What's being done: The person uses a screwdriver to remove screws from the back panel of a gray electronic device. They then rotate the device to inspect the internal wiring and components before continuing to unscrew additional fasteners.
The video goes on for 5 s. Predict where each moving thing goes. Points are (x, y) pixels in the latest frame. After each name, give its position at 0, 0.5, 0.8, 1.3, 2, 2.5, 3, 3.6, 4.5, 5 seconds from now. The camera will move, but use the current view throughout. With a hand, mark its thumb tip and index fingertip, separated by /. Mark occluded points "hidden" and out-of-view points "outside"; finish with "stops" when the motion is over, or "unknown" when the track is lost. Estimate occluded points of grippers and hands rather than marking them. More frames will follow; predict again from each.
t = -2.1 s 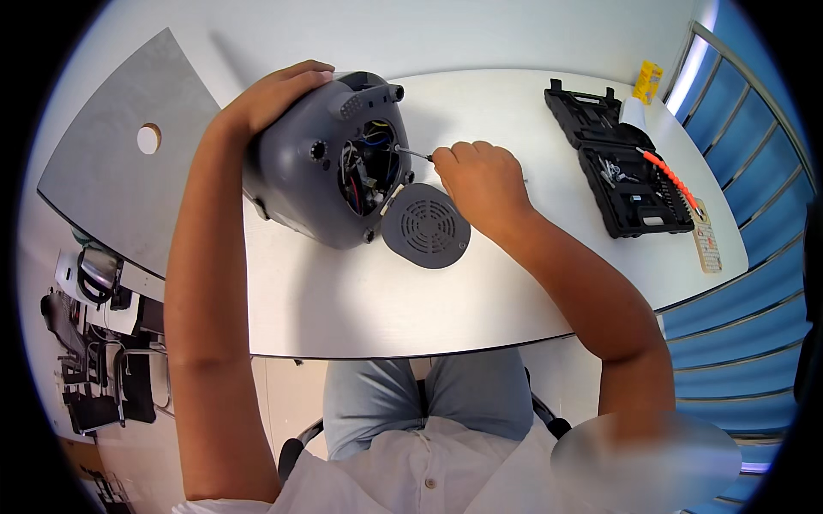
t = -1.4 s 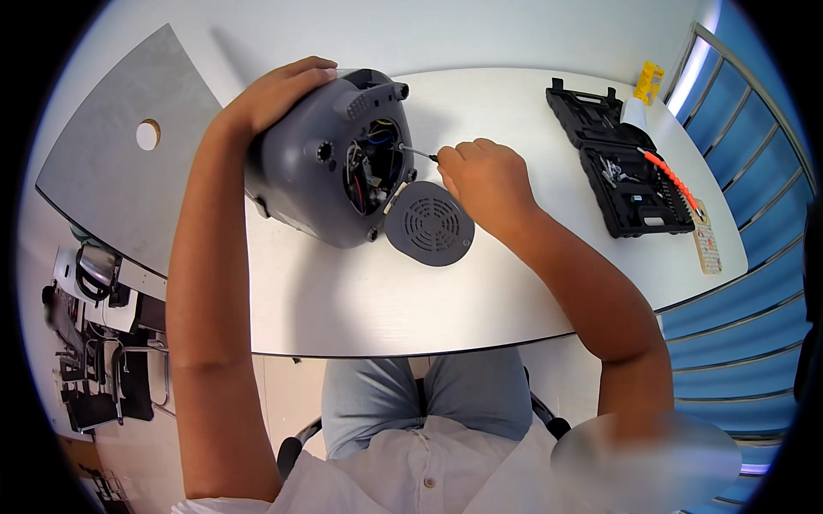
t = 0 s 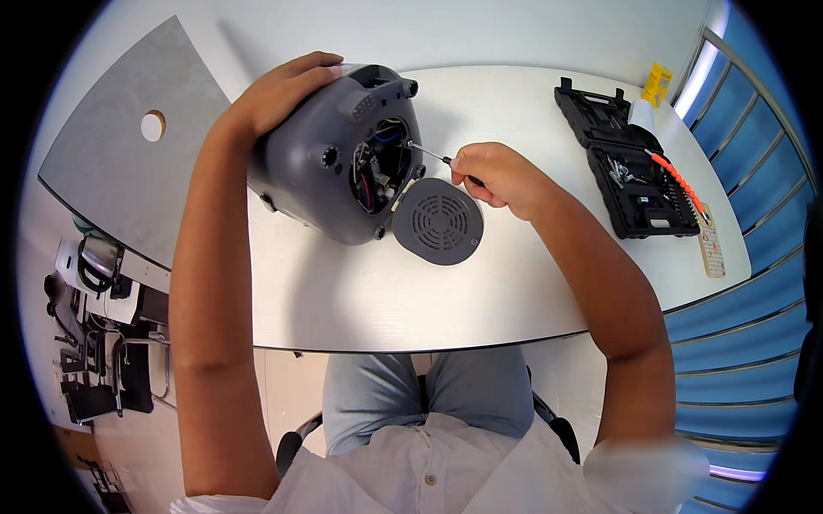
black-handled screwdriver: (450, 162) (451, 157) (451, 166) (450, 159) (453, 155) (457, 157) (456, 165) (462, 161) (457, 163) (468, 162)
left hand: (333, 71)/(335, 63) (329, 72)/(333, 63) (331, 74)/(336, 63) (332, 72)/(335, 65) (333, 70)/(339, 63) (337, 70)/(342, 62) (338, 72)/(340, 65) (352, 70)/(348, 66) (348, 67)/(347, 64) (354, 68)/(354, 64)
right hand: (459, 165)/(463, 185) (454, 167)/(466, 171) (456, 173)/(462, 191) (454, 164)/(461, 180) (456, 163)/(466, 173) (457, 169)/(471, 173) (461, 163)/(460, 186) (471, 166)/(477, 180) (456, 172)/(464, 188) (470, 173)/(488, 173)

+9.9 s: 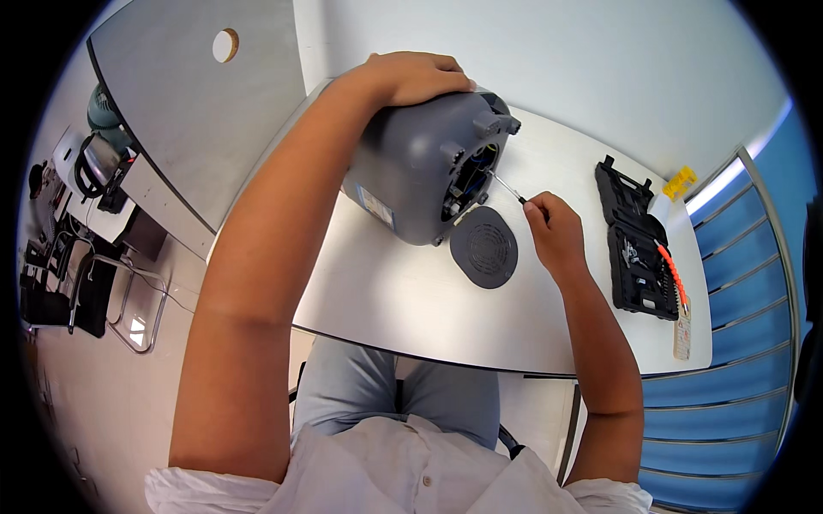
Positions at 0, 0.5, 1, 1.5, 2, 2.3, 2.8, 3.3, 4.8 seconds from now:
gray rice cooker with hinged vent cover: (422, 162) (423, 159) (422, 157) (425, 157) (424, 157) (420, 153) (404, 154) (404, 154) (399, 150)
black-handled screwdriver: (522, 200) (523, 198) (528, 198) (505, 164) (567, 164) (561, 200) (536, 184) (582, 190) (505, 185)
left hand: (467, 85)/(458, 78) (469, 84)/(454, 76) (462, 83)/(446, 77) (468, 82)/(453, 77) (462, 82)/(448, 76) (458, 77)/(448, 73) (417, 82)/(434, 71) (428, 77)/(436, 70) (309, 137)/(301, 107)
right hand: (527, 207)/(530, 212) (522, 205)/(534, 201) (526, 203)/(534, 202) (493, 164)/(486, 178) (554, 169)/(556, 174) (558, 206)/(561, 205) (534, 193)/(536, 190) (575, 196)/(578, 196) (494, 188)/(484, 178)

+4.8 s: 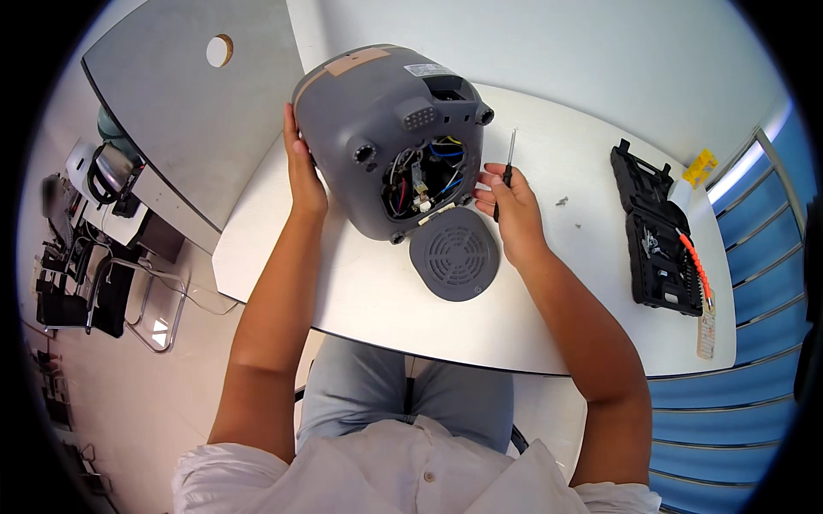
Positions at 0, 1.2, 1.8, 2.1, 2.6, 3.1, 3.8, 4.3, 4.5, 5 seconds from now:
gray rice cooker with hinged vent cover: (390, 141) (384, 109) (393, 108) (388, 109) stops
black-handled screwdriver: (507, 172) (495, 186) (506, 190) (502, 194) (499, 196) (498, 197) (499, 197) (495, 198) (501, 200) (511, 202)
left hand: (295, 135)/(290, 106) (320, 95)/(342, 79) (328, 91)/(352, 80) (326, 93)/(349, 80) (337, 89)/(356, 78) (335, 88)/(356, 77) stops
right hand: (495, 176)/(484, 166) (483, 199)/(476, 156) (495, 199)/(486, 156) (492, 203)/(482, 160) (488, 207)/(479, 160) (486, 208)/(477, 160) (490, 208)/(480, 158) (488, 209)/(476, 159) (490, 208)/(480, 159) (498, 208)/(489, 163)

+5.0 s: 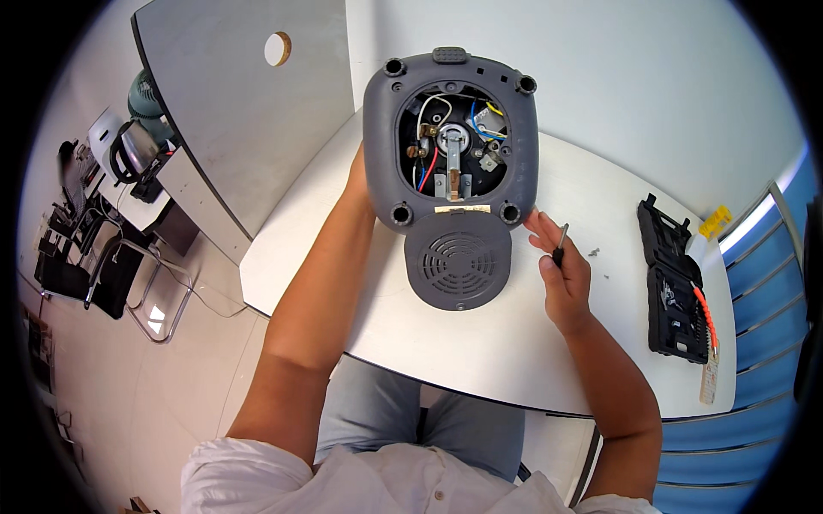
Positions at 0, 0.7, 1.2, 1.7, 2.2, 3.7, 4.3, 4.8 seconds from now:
gray rice cooker with hinged vent cover: (451, 140) (458, 139) (474, 155) (471, 158) (471, 161) (456, 152) (469, 154) (494, 159)
right hand: (546, 256)/(542, 212) (549, 252)/(546, 212) (554, 245)/(556, 207) (536, 258)/(547, 214) (537, 254)/(544, 214) (542, 252)/(548, 208) (541, 260)/(552, 213) (558, 248)/(572, 208)

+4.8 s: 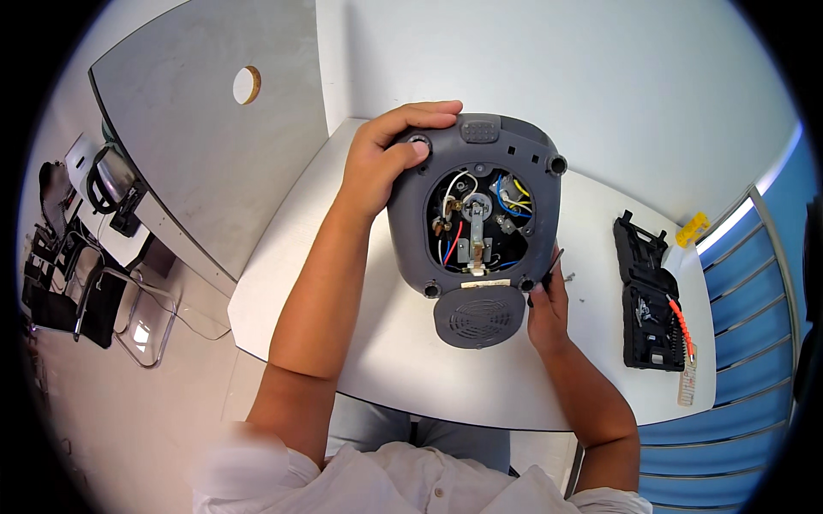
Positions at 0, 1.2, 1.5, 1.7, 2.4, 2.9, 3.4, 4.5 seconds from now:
gray rice cooker with hinged vent cover: (473, 206) (462, 209) (467, 214) (466, 213) (466, 215) (474, 220) (485, 232) (480, 235)
black-handled screwdriver: (548, 275) (549, 283) (551, 281) (549, 279) (548, 279) (568, 271) hidden hidden
left hand: (420, 150)/(450, 121) (412, 129)/(436, 107) (426, 129)/(449, 118) (430, 131)/(447, 119) (431, 138)/(446, 119) (446, 140)/(458, 120) (443, 120)/(471, 120) (429, 126)/(460, 134)
right hand: (535, 282)/(550, 241) (537, 286)/(543, 246) (538, 285)/(542, 248) (537, 282)/(540, 245) (535, 282)/(541, 244) (556, 275)/(552, 244) (567, 287)/(552, 242) (565, 285)/(551, 241)

